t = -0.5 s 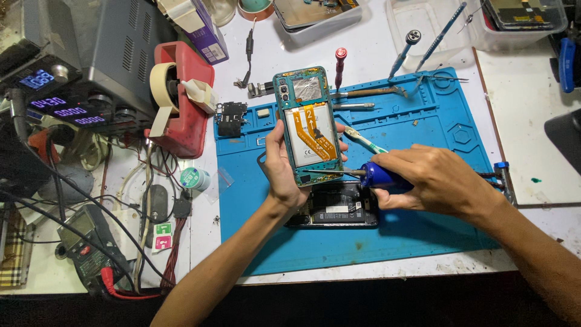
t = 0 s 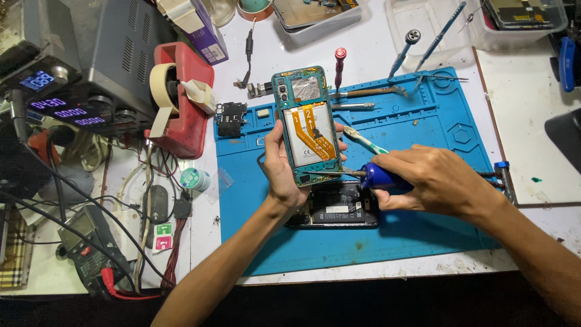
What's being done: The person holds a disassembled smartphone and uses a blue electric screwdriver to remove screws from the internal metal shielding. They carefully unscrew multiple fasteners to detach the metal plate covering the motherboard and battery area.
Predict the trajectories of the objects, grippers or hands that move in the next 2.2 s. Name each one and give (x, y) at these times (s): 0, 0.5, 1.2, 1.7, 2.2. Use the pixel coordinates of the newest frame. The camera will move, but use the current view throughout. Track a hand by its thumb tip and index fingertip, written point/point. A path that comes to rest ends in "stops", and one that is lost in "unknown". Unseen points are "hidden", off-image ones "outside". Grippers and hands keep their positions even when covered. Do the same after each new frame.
teal disassembled smartphone: (308, 126) (338, 137) (411, 210) stops
blue electric screwdriver: (389, 179) (407, 162) (412, 186) (424, 184) (430, 183)
left hand: (281, 121)/(330, 113) (317, 130)/(338, 106) (345, 154)/(340, 152) (340, 174)/(328, 173) (344, 176)/(333, 173)
right hand: (375, 205)/(377, 167) (399, 169)/(380, 162) (397, 178)/(382, 194) (412, 209)/(399, 199) (416, 208)/(403, 198)

